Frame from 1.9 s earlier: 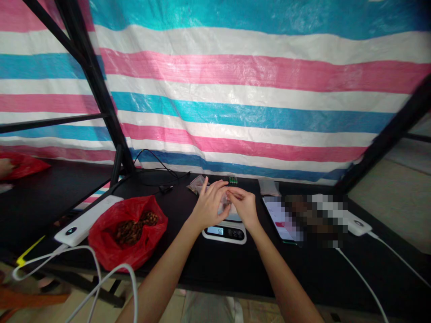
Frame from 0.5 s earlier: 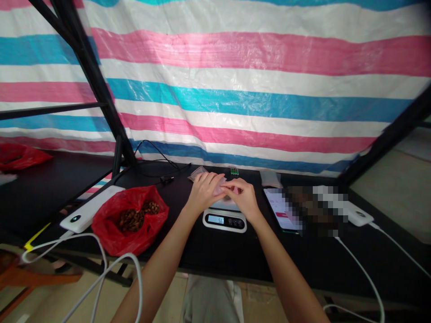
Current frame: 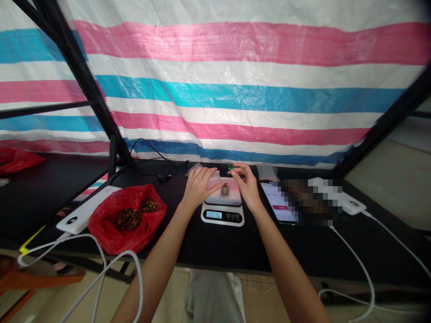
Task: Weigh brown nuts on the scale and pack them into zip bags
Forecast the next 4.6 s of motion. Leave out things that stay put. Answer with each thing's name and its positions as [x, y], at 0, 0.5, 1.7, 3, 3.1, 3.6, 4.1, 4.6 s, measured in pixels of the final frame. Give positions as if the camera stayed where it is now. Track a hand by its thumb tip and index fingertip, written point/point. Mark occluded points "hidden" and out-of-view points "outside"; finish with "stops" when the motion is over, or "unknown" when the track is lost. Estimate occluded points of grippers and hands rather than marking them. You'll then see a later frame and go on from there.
small clear plastic cup: [225, 189] [230, 176] [228, 177] [147, 208] [140, 209] [150, 216] [143, 219] [141, 221]
clear zip bag: [213, 181] [216, 182] [219, 180] [210, 195] stops
red plastic bag of brown nuts: [127, 219] [127, 219] [127, 219] [124, 223] [124, 224] [133, 225] [142, 218] [141, 220]
left hand: [222, 184]/[217, 170] [221, 186]/[218, 175] [227, 187]/[223, 178] [140, 257]/[153, 245] [145, 267]/[160, 255] [112, 252]/[93, 243] [125, 218]/[110, 214] [119, 211]/[128, 203]
right hand: [231, 174]/[232, 165] [228, 183]/[227, 175] [231, 183]/[221, 174] [157, 209]/[149, 203] [151, 213]/[141, 206] [163, 218]/[153, 215] [148, 221]/[153, 214] [146, 221]/[149, 214]

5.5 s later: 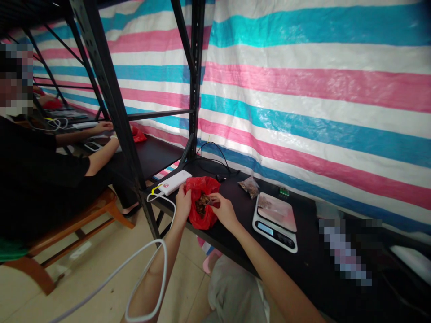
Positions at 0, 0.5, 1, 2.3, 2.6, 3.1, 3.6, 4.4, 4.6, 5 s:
small clear plastic cup: [211, 201] [260, 193] [302, 195] [299, 195] [305, 195] [303, 197] [219, 194] [204, 199] stops
clear zip bag: [275, 209] [275, 209] [282, 210] [276, 201] [274, 197] [282, 209] [275, 209] stops
left hand: [190, 189]/[191, 184] [236, 206]/[240, 194] [288, 220]/[289, 203] [292, 202]/[292, 198] [291, 201]/[290, 195] [288, 208]/[289, 192] [208, 216]/[212, 205] [191, 221]/[180, 212] [197, 217]/[191, 209] [189, 207]/[189, 202]
right hand: [210, 206]/[208, 198] [263, 198]/[262, 188] [302, 199]/[304, 191] [300, 201]/[302, 192] [307, 201]/[312, 192] [303, 202]/[309, 201] [225, 197]/[216, 190] [209, 199]/[203, 196] [207, 200]/[201, 198] [209, 204]/[201, 203]

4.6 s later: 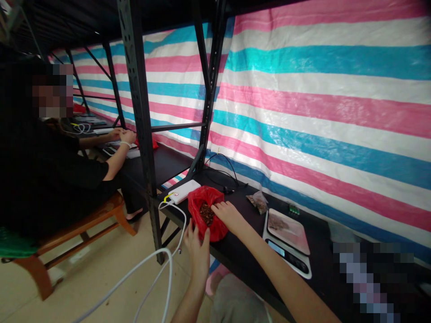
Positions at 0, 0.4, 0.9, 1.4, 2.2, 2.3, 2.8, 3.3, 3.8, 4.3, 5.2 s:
small clear plastic cup: [213, 210] [212, 211] [215, 210] [253, 208] [323, 227] [320, 228] [319, 228] [319, 226] [320, 227] [322, 229] [332, 227]
clear zip bag: [285, 227] [285, 227] [285, 227] [285, 227] [285, 227] [285, 227] [294, 231] [285, 217] [292, 224] [293, 225] [290, 213]
red plastic bag of brown nuts: [207, 214] [207, 210] [204, 212] [201, 213] [210, 207] [213, 204] [219, 206] stops
left hand: [206, 228]/[200, 220] [199, 218]/[199, 213] [192, 222]/[183, 214] [218, 224]/[221, 215] [236, 204]/[238, 204] [240, 197]/[242, 197] [305, 244]/[309, 223] [301, 222]/[303, 215] [314, 235]/[316, 227] [314, 235]/[313, 226] [305, 221]/[303, 210]
right hand: [217, 212]/[211, 209] [219, 216]/[211, 214] [214, 217]/[211, 208] [253, 214]/[254, 202] [323, 232]/[328, 221] [319, 232]/[322, 222] [319, 233]/[321, 222] [321, 232]/[325, 224] [325, 235]/[327, 226] [326, 236]/[331, 228] [342, 236]/[343, 230]

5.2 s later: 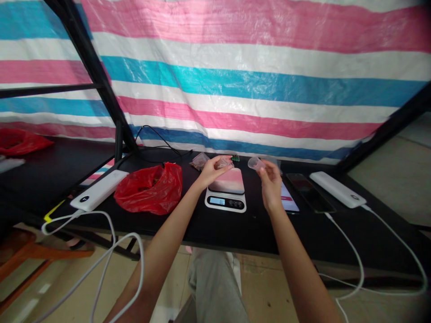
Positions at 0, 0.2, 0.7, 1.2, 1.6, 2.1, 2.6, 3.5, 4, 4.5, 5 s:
small clear plastic cup: [255, 163] [255, 164] [254, 164] [254, 165] [257, 165] [267, 164] [157, 193] hidden hidden hidden hidden
clear zip bag: [224, 165] [227, 168] [225, 180] stops
red plastic bag of brown nuts: [150, 188] [150, 188] [150, 188] [150, 188] [150, 188] [150, 188] [152, 193] [159, 192] [155, 192] stops
left hand: [232, 168]/[232, 158] [235, 173]/[235, 160] [217, 157]/[217, 156] [219, 162]/[220, 163] [220, 165]/[222, 168] [173, 207]/[179, 199] [167, 228]/[178, 217] [150, 183]/[146, 166] [129, 176]/[136, 175] [143, 181]/[128, 174] [133, 174]/[139, 180]
right hand: [261, 168]/[263, 162] [260, 167]/[262, 164] [260, 169]/[260, 166] [258, 169]/[262, 166] [260, 168]/[264, 161] [269, 167]/[274, 156] [160, 196]/[154, 186] [170, 192]/[167, 191] [169, 191]/[167, 189] [166, 190]/[164, 189] [158, 190]/[157, 189]

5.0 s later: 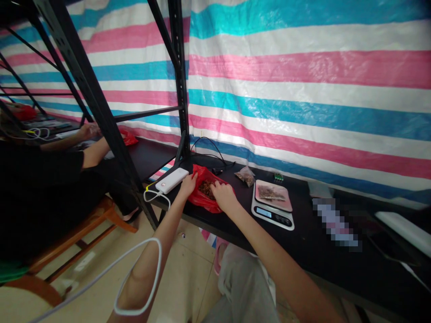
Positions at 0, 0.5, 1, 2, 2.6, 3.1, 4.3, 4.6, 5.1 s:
small clear plastic cup: hidden [211, 190] [212, 187] [299, 176] [295, 177] [296, 179] [299, 185] [295, 189] [295, 191]
clear zip bag: [272, 195] [272, 195] [272, 195] [280, 195] [277, 182] [279, 186] [275, 191] stops
left hand: [197, 173]/[198, 179] [197, 173]/[199, 179] [195, 169]/[197, 176] [288, 206]/[285, 187] [287, 185]/[286, 177] [289, 189]/[288, 180] [284, 197]/[284, 185] [273, 178]/[273, 179] [269, 176]/[270, 177]
right hand: [216, 190]/[213, 189] [211, 195]/[210, 186] [212, 192]/[211, 184] [300, 181]/[303, 171] [301, 183]/[303, 172] [302, 183]/[304, 174] [300, 185]/[301, 180] [294, 190]/[296, 187] [294, 190]/[297, 185]

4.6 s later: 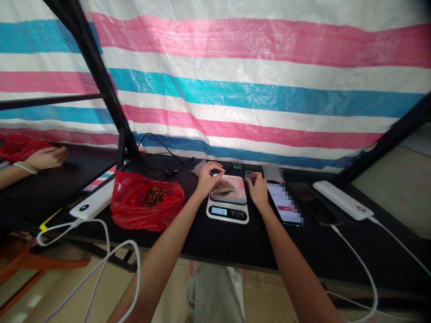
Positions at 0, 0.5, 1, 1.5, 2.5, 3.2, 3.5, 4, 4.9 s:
left hand: [224, 172]/[224, 172] [221, 170]/[221, 171] [220, 169]/[221, 171] [235, 191]/[234, 175] [235, 197]/[236, 181] [234, 196]/[235, 181] [234, 187]/[234, 174] unknown
right hand: [248, 178]/[251, 175] [249, 179]/[251, 172] [255, 179]/[252, 171] [254, 179]/[251, 170] [236, 189]/[231, 184] [236, 187]/[232, 184] [241, 185]/[239, 184] [165, 171]/[163, 172] [168, 172]/[171, 169]

